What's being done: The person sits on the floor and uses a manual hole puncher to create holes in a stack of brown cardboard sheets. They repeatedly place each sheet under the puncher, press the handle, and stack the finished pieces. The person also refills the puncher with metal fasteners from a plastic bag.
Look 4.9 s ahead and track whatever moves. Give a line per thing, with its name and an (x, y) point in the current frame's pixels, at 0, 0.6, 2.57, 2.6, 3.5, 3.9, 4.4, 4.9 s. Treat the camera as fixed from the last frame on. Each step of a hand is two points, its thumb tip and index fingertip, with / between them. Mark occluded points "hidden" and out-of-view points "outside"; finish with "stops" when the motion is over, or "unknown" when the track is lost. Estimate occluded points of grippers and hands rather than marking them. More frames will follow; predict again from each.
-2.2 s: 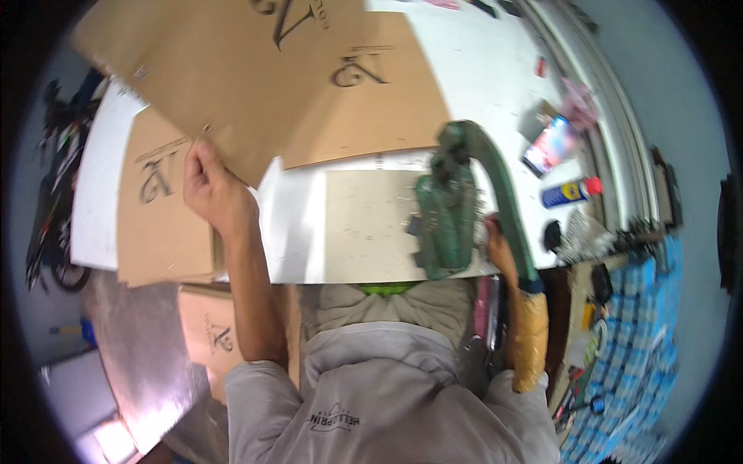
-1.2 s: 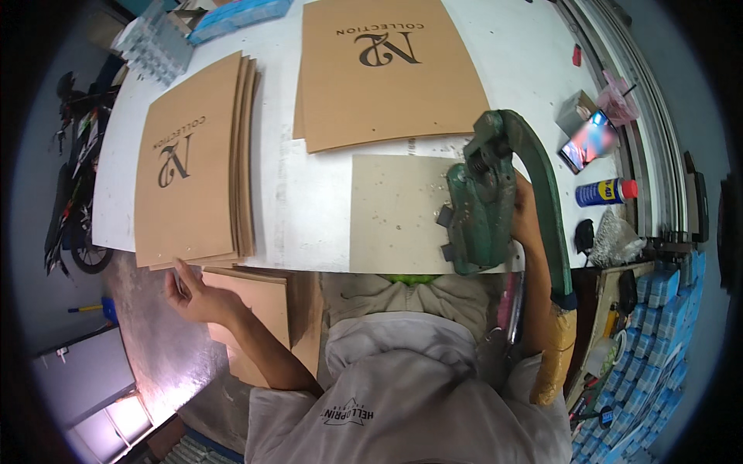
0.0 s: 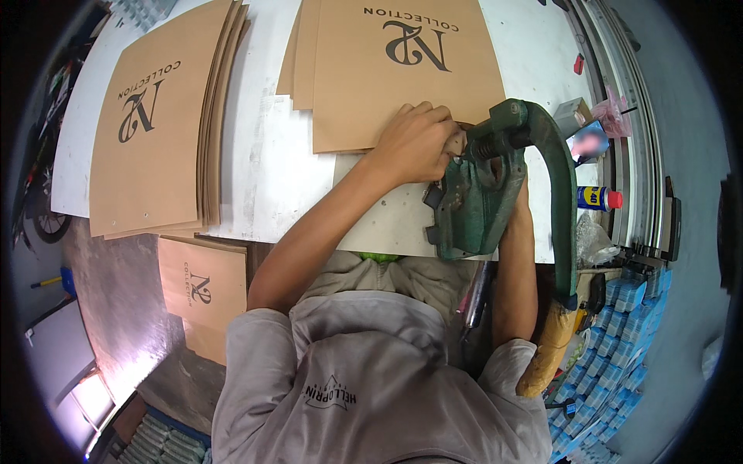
brown printed paper bag: (406, 64) (418, 85) (423, 66) (423, 66) (463, 87) (459, 88) (444, 78) (296, 24)
green punch press lever with taped handle: (564, 226) (539, 221) (565, 243) (565, 243) (565, 243) (540, 212) (564, 234) (564, 234)
left hand: (444, 151)/(453, 133) (458, 168)/(457, 155) (395, 129)/(429, 112) (396, 129)/(428, 114) (455, 168)/(456, 158) (456, 168)/(456, 152) (430, 144)/(438, 128) (378, 62)/(378, 59)
right hand: (500, 146)/(485, 146) (480, 277)/(484, 244) (464, 173)/(468, 156) (462, 175)/(466, 158) (499, 175)/(496, 175) (469, 304)/(483, 243) (503, 251)/(506, 241) (494, 204)/(496, 199)

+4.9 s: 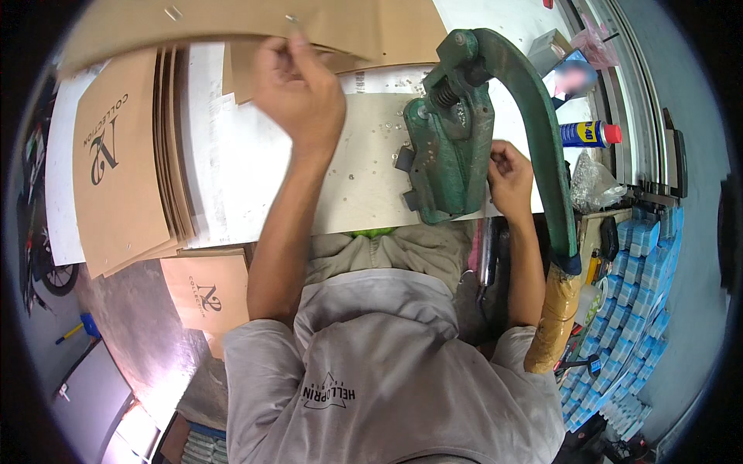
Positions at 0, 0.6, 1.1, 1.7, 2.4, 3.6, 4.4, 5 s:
brown printed paper bag: (221, 23) (315, 29) (314, 36) (316, 36) (347, 50) (345, 25) (399, 18) (400, 29)
left hand: (302, 33)/(303, 31) (339, 81)/(336, 57) (331, 87)/(345, 65) (334, 91)/(363, 70) (424, 123)/(422, 106) (311, 132)/(335, 103) (389, 103)/(403, 85) (414, 125)/(411, 108)
right hand: (479, 156)/(479, 149) (450, 119)/(451, 105) (448, 146)/(444, 123) (441, 126)/(446, 116) (467, 113)/(461, 115) (485, 147)/(487, 143) (465, 87)/(451, 76) (578, 154)/(572, 119)

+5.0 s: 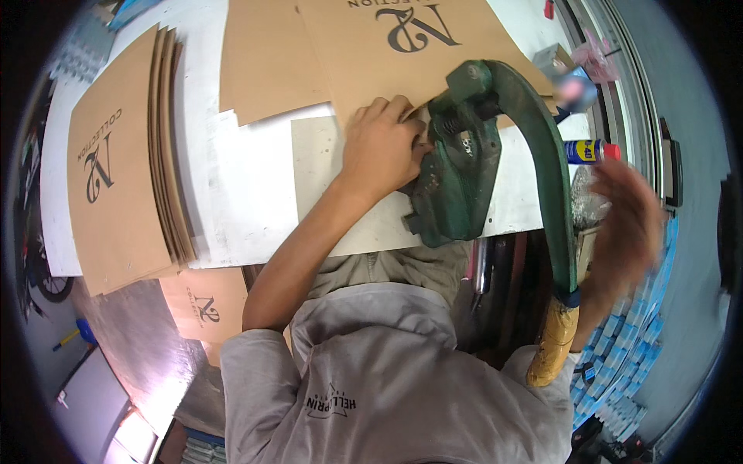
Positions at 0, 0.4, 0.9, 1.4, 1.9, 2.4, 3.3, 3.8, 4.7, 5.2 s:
brown printed paper bag: (412, 49) (419, 49) outside (115, 160) stops
brown printed paper bag: (276, 67) (276, 67) (276, 67) (276, 67) (276, 67) (353, 11) (373, 63) (348, 60) (358, 36) (370, 38)
green punch press lever with taped handle: (558, 211) (543, 217) (563, 223) stops
left hand: (419, 145)/(417, 128) (409, 144)/(412, 123) (106, 161)/(117, 137) (127, 273)/(131, 267) (320, 123)/(309, 103) (363, 85)/(377, 66) (435, 144)/(432, 124) (414, 140)/(418, 119) (354, 136)/(359, 105) (341, 121)/(381, 91)
right hand: (585, 190)/(580, 153) (499, 410)/(472, 314) (478, 169)/(479, 158) (486, 167)/(488, 162) (437, 130)/(430, 122) (462, 129)/(460, 120) (533, 152)/(533, 144) (576, 266)/(578, 219) (481, 156)/(480, 149) (445, 146)/(444, 128)

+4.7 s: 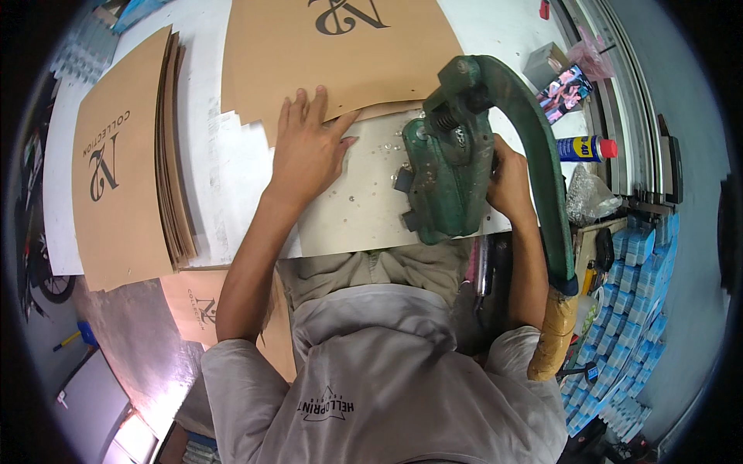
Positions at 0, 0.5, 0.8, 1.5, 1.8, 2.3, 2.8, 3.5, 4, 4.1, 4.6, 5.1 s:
brown printed paper bag: (348, 41) (361, 42) (367, 44) (412, 54) (410, 61) (331, 36) (317, 58) (314, 62) (331, 61) (339, 60) (344, 72) (341, 72)
green punch press lever with taped handle: (553, 206) (553, 206) (553, 206) (553, 206) (511, 186) (553, 204) stops
left hand: (348, 138)/(352, 108) (335, 124)/(372, 93) (350, 120)/(382, 94) (423, 145)/(419, 126) (421, 148)/(417, 128) (327, 54)/(327, 47) (375, 135)/(369, 153) (346, 107)/(339, 82) (372, 112)/(396, 99) (392, 118)/(404, 102) (415, 145)/(412, 132) (408, 147)/(414, 129)
right hand: (474, 154)/(473, 146) (438, 145)/(437, 127) (435, 141)/(436, 123) (484, 140)/(486, 142) (438, 293)/(442, 241) (505, 170)/(506, 157) (454, 144)/(452, 123) (451, 131)/(451, 127) (456, 104)/(447, 92) (459, 108)/(451, 97) (506, 144)/(511, 135) (561, 255)/(560, 216)

